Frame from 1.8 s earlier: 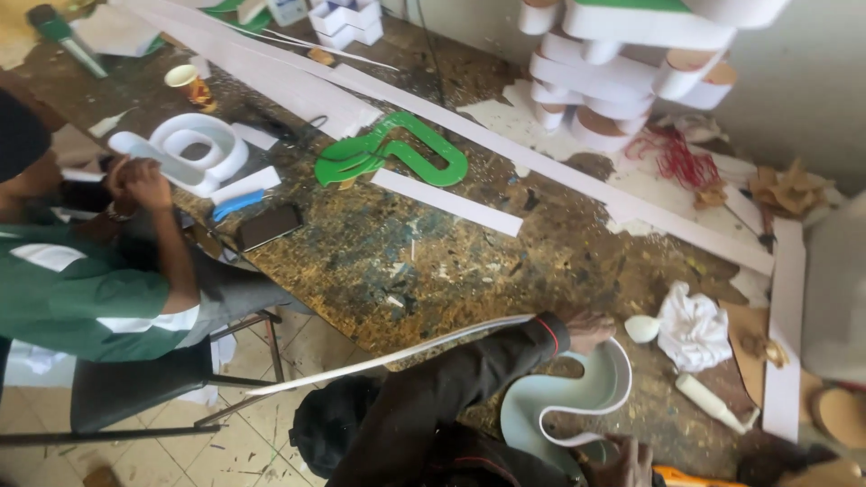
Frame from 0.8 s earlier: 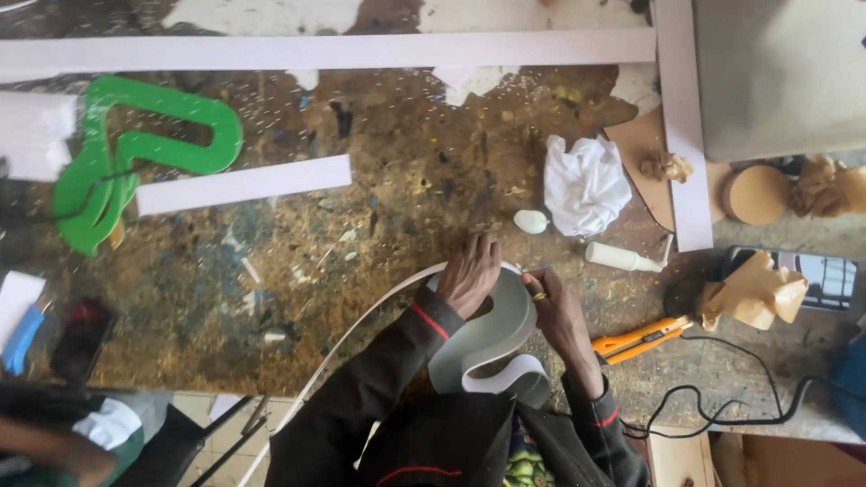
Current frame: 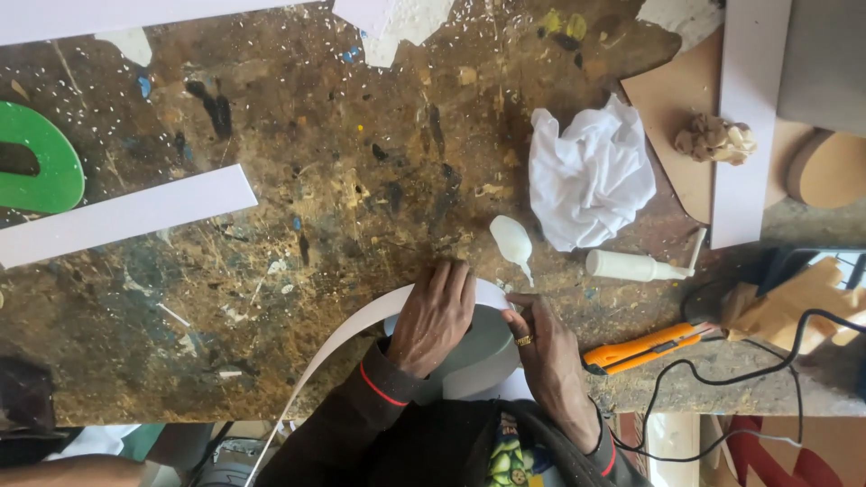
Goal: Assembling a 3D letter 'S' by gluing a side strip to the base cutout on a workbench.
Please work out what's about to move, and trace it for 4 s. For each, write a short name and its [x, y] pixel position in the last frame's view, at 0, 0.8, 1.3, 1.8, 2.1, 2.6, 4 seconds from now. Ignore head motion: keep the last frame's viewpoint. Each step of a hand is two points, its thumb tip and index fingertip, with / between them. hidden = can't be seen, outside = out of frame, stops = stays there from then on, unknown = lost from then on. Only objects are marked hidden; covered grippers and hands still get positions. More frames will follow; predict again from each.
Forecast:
long flexible white side strip: [379, 307] [372, 313] [331, 339] [343, 357] stops
small white glue squeeze bottle: [511, 241] [511, 241] [511, 241] [511, 241] [511, 241] [511, 241] [539, 300]
left hand: [466, 282]/[462, 282] [460, 282]/[463, 282] [401, 298]/[398, 297] stops
right hand: [506, 313]/[509, 300] [484, 303]/[501, 298] [488, 303]/[502, 297] [488, 305]/[498, 296] [487, 306]/[499, 298] [485, 306]/[496, 298] [504, 330]/[532, 307]

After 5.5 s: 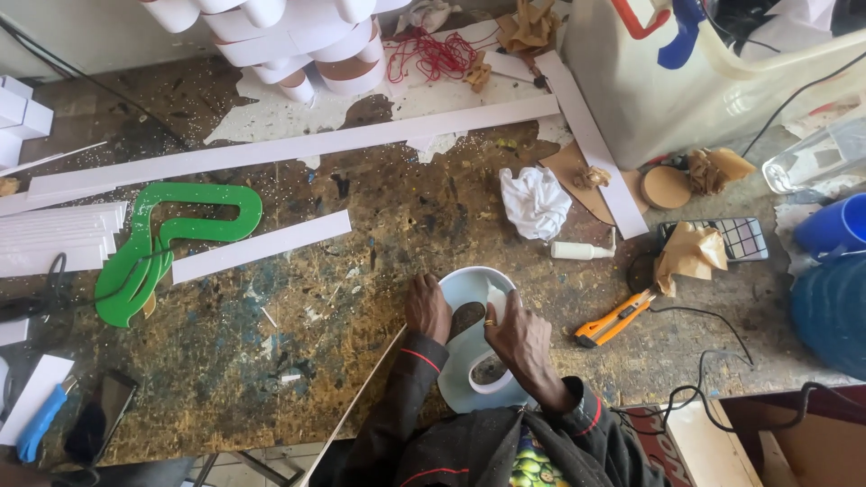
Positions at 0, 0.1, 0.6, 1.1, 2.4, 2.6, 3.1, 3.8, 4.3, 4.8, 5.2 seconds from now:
small white glue squeeze bottle: [497, 300] [498, 301] [472, 308] [480, 304] [465, 313] [489, 302] [513, 262] [479, 240] stops
white spray bottle with long nozzle: [578, 250] [578, 250] [578, 250] [578, 250] [578, 250] [578, 250] [578, 250] [577, 252] [569, 284] [530, 318] [518, 310]
right hand: [490, 305]/[507, 309] [490, 305]/[508, 308] [464, 314]/[482, 310] [471, 313]/[489, 307] [459, 320]/[476, 313] [481, 309]/[497, 307] [504, 270]/[512, 261] [560, 247]/[568, 241] [551, 290]/[570, 278] [514, 318]/[539, 338] [503, 305]/[517, 318]

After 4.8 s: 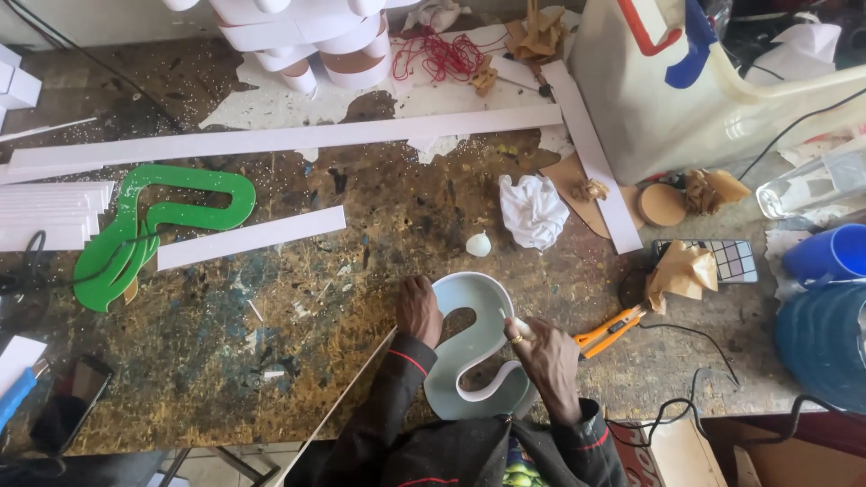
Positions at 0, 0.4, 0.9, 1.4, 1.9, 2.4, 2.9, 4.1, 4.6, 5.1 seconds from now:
pale blue-grey letter S cutout: [471, 345] [471, 347] [458, 352] [458, 355] [467, 345] [471, 349] [464, 344] [474, 312] stops
long flexible white side strip: [384, 344] [385, 345] [383, 345] [384, 346] [380, 346] [377, 348] [378, 316] [409, 276] stops
white spray bottle with long nozzle: [522, 329] [510, 320] [465, 314] [454, 314] [561, 283] [573, 286] stops
left hand: [423, 301]/[424, 289] [426, 299]/[422, 291] [426, 297]/[421, 292] [437, 310]/[422, 292] [424, 303]/[419, 292] [434, 296]/[436, 285] [459, 278]/[468, 271] [476, 267]/[470, 270] [474, 280]/[475, 272] [477, 273]/[472, 266]
right hand: [508, 328]/[531, 350] [498, 314]/[511, 328] [455, 314]/[475, 321] [447, 320]/[463, 322] [532, 289]/[562, 288] [518, 377]/[522, 387] [481, 406]/[477, 397] [495, 285]/[501, 290] [494, 280]/[490, 276] [494, 279]/[489, 280]

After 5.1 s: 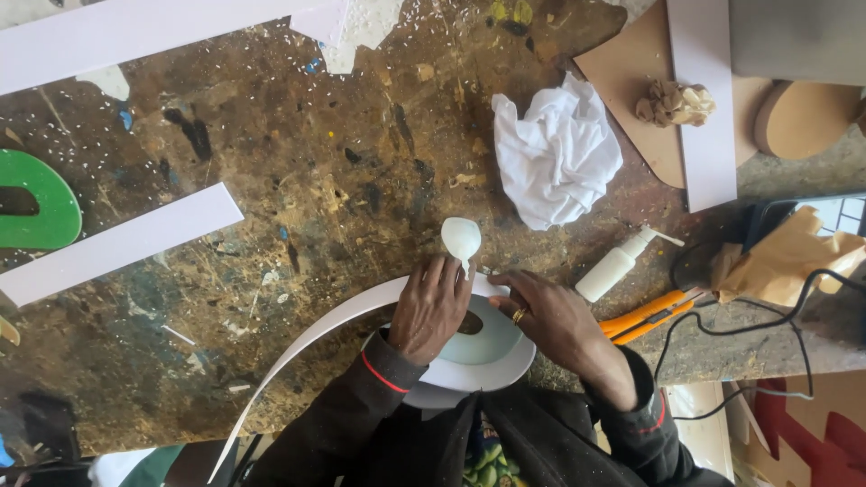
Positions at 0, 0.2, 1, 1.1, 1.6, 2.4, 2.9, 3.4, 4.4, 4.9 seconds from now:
pale blue-grey letter S cutout: [468, 349] [469, 353] [450, 347] [449, 347] [452, 351] [448, 349] [447, 345] [447, 345] [445, 363] [442, 354]
long flexible white side strip: [363, 303] [361, 307] [319, 344] [327, 362] [416, 296] [326, 418] [320, 421] [320, 407] [321, 465] [328, 457]
small white glue squeeze bottle: [461, 238] [461, 238] [461, 238] [461, 238] [461, 238] [461, 238] [461, 238] [461, 238] [461, 238] [473, 366]
left hand: [468, 278]/[459, 269] [467, 281]/[461, 268] [387, 300]/[384, 292] [393, 304]/[389, 295] [412, 308]/[404, 298] [414, 301]/[416, 284] [414, 302]/[417, 283] [413, 302]/[421, 279] [407, 303]/[414, 290] [408, 296]/[412, 285]
right hand: [493, 297]/[487, 283] [485, 296]/[490, 284] [487, 298]/[486, 280] [486, 298]/[486, 279] [482, 297]/[477, 274] [479, 296]/[483, 276] [473, 298]/[480, 277] [470, 296]/[479, 284] [449, 291]/[462, 231] [466, 382]/[462, 382]

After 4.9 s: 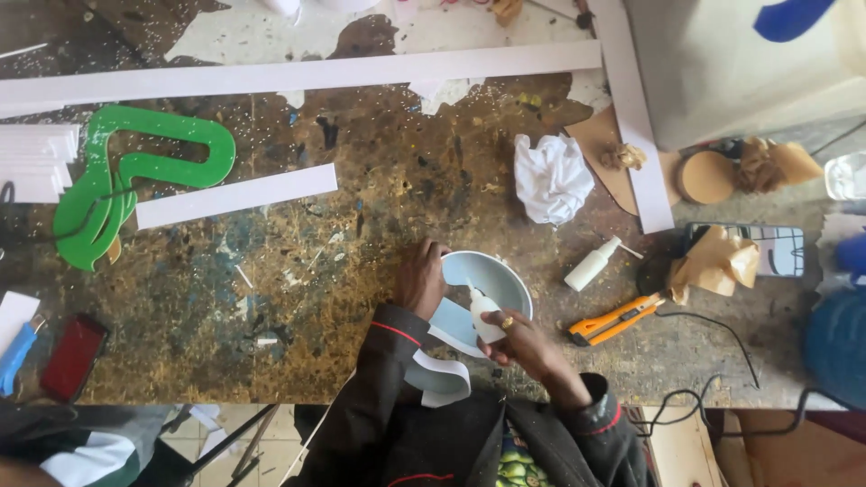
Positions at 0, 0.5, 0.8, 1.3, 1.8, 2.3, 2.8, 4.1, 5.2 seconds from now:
pale blue-grey letter S cutout: [457, 325] [452, 327] [452, 327] [456, 324] [449, 326] [458, 324] [460, 326] [451, 302] [461, 286]
long flexible white side strip: [338, 399] [345, 383] [345, 385] [347, 383] [306, 453] [342, 386] [344, 381] [382, 258] [398, 242]
small white glue squeeze bottle: [486, 317] [466, 301] [467, 300] [493, 305] [463, 301] [521, 259] [523, 235] stops
left hand: [440, 269]/[446, 257] [444, 266]/[448, 256] [444, 265]/[448, 256] [442, 263]/[447, 256] [444, 266]/[447, 254] [439, 273]/[439, 257] [441, 265]/[440, 257] [478, 249]/[481, 246] [489, 242]/[485, 244]
right hand: [482, 312]/[476, 323] [461, 293]/[454, 300] [461, 293]/[453, 299] [491, 301]/[483, 306] [459, 296]/[452, 300] [511, 273]/[518, 258] [520, 310]/[528, 314] [510, 289]/[511, 294] [516, 277]/[506, 270]

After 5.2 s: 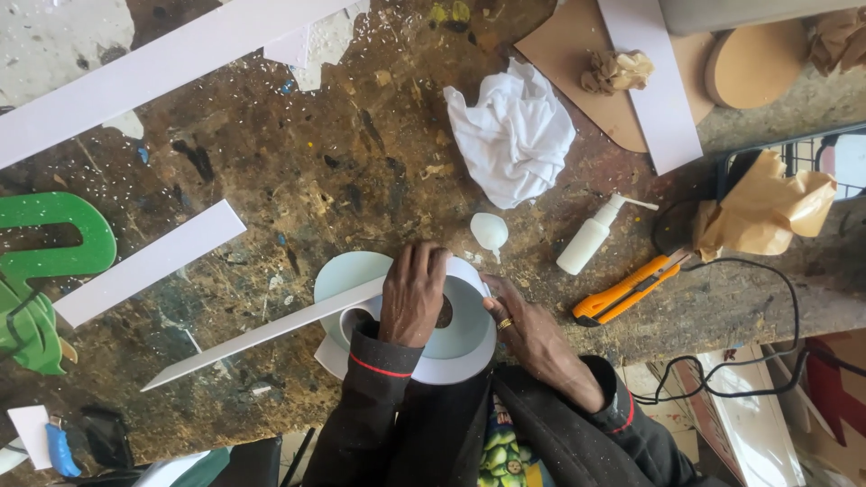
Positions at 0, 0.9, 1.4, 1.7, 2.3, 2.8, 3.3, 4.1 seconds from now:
pale blue-grey letter S cutout: [426, 331] [425, 337] [425, 335] [420, 334] [419, 335] [418, 330] [404, 334] [415, 341]
long flexible white side strip: [332, 306] [330, 310] [324, 309] [322, 310] [318, 311] [317, 309] [306, 321] [293, 357]
left hand: [447, 257]/[443, 258] [445, 256]/[437, 266] [442, 257]/[435, 266] [440, 258]/[434, 267] [440, 258]/[434, 261] [442, 260]/[440, 253] [438, 263]/[434, 259] [362, 318]/[374, 296]
right hand: [490, 305]/[479, 282] [488, 308]/[482, 289] [485, 305]/[482, 290] [479, 291]/[480, 281] [467, 287]/[469, 275] [467, 287]/[470, 275] [456, 285]/[449, 261] [462, 285]/[451, 268]

